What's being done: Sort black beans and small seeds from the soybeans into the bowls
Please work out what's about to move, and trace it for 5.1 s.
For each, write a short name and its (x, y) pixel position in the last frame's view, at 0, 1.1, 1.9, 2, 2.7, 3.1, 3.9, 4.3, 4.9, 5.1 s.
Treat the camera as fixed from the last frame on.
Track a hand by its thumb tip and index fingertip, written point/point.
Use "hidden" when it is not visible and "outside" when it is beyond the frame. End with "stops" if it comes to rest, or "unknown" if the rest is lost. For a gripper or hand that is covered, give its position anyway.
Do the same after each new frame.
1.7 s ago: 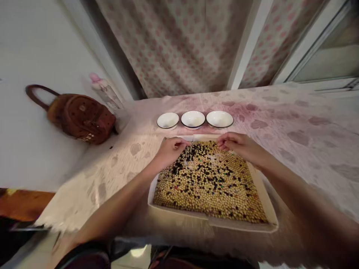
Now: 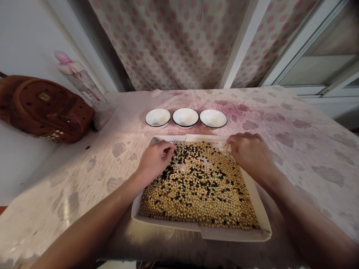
shallow cardboard tray of mixed beans: (199, 186) (199, 186) (199, 186) (199, 186) (199, 186) (187, 177) stops
left hand: (172, 149)/(177, 150) (173, 150)/(177, 150) (172, 150)/(177, 151) (172, 150)/(177, 151) (164, 145)/(167, 141) (158, 141)/(162, 139) (161, 142)/(165, 142) stops
right hand: (234, 143)/(229, 148) (228, 148)/(225, 152) (228, 145)/(223, 148) (230, 134)/(225, 136) (232, 124)/(226, 124) (224, 132)/(218, 135) (221, 136)/(214, 138) (219, 138)/(210, 139) (210, 140)/(208, 144) (213, 139)/(211, 143)

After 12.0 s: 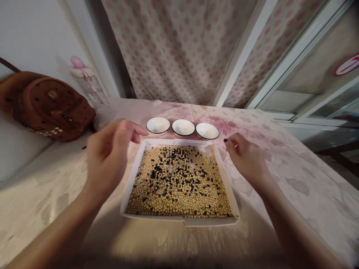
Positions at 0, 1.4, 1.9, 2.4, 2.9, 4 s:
right hand: (230, 144)/(229, 147) (225, 156)/(226, 160) (220, 151)/(216, 150) (204, 151)/(202, 155) stops

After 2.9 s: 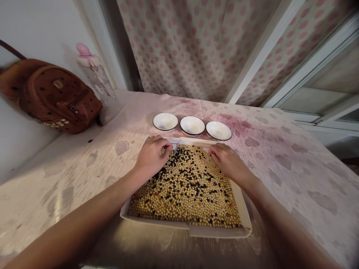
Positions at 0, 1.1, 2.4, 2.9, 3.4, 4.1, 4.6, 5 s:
right hand: (213, 152)/(210, 156) (215, 153)/(211, 157) (221, 145)/(218, 145) (212, 151)/(211, 156) (212, 149)/(210, 153) (212, 149)/(212, 151) (213, 150)/(212, 151) (222, 139)/(220, 140)

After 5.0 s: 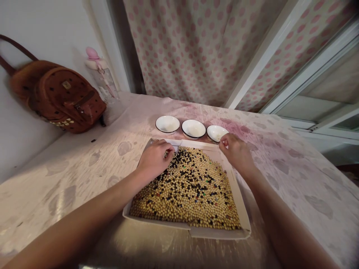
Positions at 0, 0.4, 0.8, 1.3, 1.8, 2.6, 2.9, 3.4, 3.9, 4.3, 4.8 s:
left hand: (172, 151)/(174, 153) (172, 151)/(175, 154) (181, 166)/(185, 152) (184, 175)/(184, 152) (191, 179)/(193, 156) (218, 181)/(212, 157) (222, 184)/(219, 161) (218, 184)/(210, 158) (217, 185)/(210, 158) (224, 181)/(220, 156) (222, 185)/(218, 158)
right hand: (223, 143)/(221, 144) (229, 143)/(225, 142) (222, 156)/(218, 155) (219, 157)/(215, 158) (219, 158)/(215, 159) (223, 156)/(219, 155) stops

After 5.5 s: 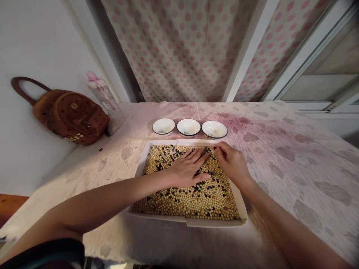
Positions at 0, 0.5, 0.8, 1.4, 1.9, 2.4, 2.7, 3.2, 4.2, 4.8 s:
left hand: (211, 177)/(209, 154) (213, 174)/(209, 152) (202, 173)/(199, 151) (187, 172)/(184, 149) (178, 168)/(173, 147) (180, 168)/(174, 145) (180, 170)/(175, 146) (181, 171)/(177, 147) (179, 176)/(175, 151) (184, 181)/(181, 155)

